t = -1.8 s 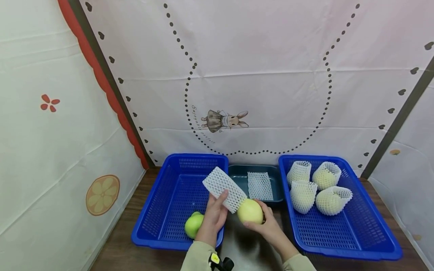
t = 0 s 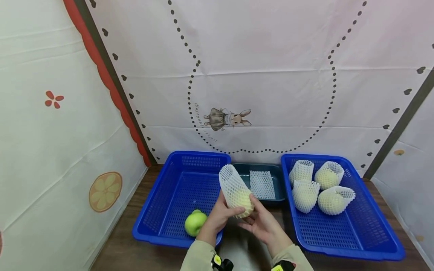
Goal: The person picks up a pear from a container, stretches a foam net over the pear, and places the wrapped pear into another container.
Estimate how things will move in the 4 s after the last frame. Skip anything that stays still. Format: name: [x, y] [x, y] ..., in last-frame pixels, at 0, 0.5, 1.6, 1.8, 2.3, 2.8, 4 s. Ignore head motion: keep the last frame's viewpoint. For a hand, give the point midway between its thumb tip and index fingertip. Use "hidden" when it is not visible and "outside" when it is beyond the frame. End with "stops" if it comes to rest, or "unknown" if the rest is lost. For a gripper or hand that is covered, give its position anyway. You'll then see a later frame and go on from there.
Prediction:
yellow-green round pear: [241, 203] [241, 199] [242, 195] [245, 191] [249, 191] [251, 191] [324, 206]
white foam net: [236, 192] [237, 190] [241, 193] [244, 190] [248, 189] [251, 190] [324, 208]
left hand: [229, 192] [231, 193] [236, 194] [237, 191] [237, 189] [238, 191] [215, 215]
right hand: [239, 195] [240, 194] [247, 192] [249, 191] [250, 190] [252, 184] [314, 198]

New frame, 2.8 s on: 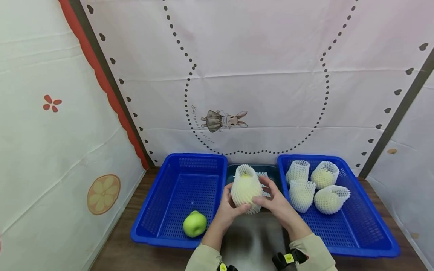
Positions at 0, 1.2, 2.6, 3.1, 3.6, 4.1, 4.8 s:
yellow-green round pear: [247, 190] [319, 204] [316, 224] stops
white foam net: [247, 190] [319, 207] [320, 224] stops
green pear with stem: [195, 224] [195, 224] [195, 224] [195, 224] [199, 226] [195, 216] [220, 185]
left hand: [235, 191] [213, 216] [213, 216] [203, 197] [189, 211] [189, 210] [213, 183]
right hand: [248, 184] [310, 197] [298, 202] [270, 193] [273, 198] stops

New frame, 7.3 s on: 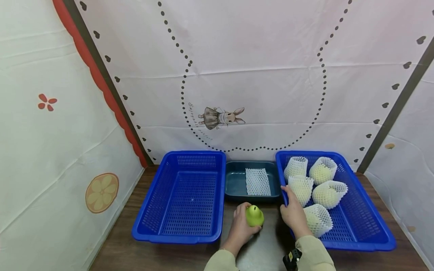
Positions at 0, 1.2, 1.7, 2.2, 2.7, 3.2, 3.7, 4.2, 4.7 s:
white foam net: [258, 182] [258, 182] [255, 183] [251, 181] [239, 173] [243, 186] [240, 187] [217, 187] [215, 187]
left hand: [246, 215] [214, 210] [214, 211] [214, 212] [219, 177] [229, 179] [226, 178] [198, 176] [199, 178]
right hand: [273, 194] [262, 174] [251, 176] [253, 172] [243, 162] [244, 178] [242, 174] [245, 185] [242, 210]

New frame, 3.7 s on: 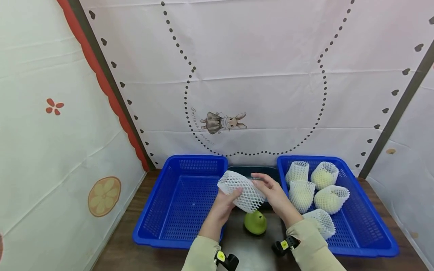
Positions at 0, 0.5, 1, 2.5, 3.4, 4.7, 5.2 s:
green pear with stem: [255, 222] [255, 222] [254, 222] [246, 212] [239, 200] [235, 190] [234, 186]
white foam net: [241, 191] [218, 191] [216, 191] [222, 191] [230, 190] [235, 187] [234, 183]
left hand: [228, 181] [200, 179] [201, 182] [205, 182] [223, 187] stops
right hand: [244, 177] [247, 189] [243, 214] [240, 205] [236, 192] [243, 183] [225, 182]

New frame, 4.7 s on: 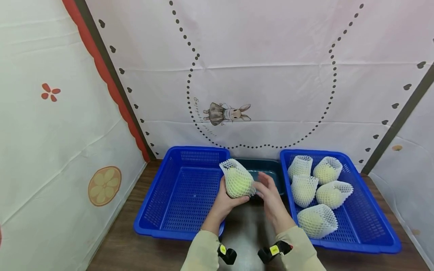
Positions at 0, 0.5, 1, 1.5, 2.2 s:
green pear with stem: [238, 184] [237, 181] [257, 171] [318, 171] hidden
white foam net: [237, 181] [236, 177] [257, 170] [319, 169] hidden
right hand: [246, 177] [227, 175] [247, 169] [307, 167] unknown

